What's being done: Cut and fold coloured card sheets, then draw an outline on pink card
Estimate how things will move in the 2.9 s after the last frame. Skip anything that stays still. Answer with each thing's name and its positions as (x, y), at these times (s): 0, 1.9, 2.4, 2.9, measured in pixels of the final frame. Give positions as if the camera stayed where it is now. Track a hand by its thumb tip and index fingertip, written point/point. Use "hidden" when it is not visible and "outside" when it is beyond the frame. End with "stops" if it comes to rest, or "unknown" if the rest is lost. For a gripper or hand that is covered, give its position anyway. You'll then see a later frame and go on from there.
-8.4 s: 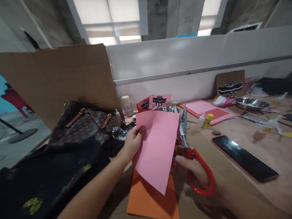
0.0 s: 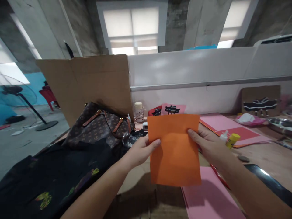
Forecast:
scissors with red and yellow handles: (218, 173) hidden hidden (192, 186)
orange card sheet: (174, 150) (141, 125) stops
left hand: (162, 140)/(164, 142) (135, 122)/(137, 123) stops

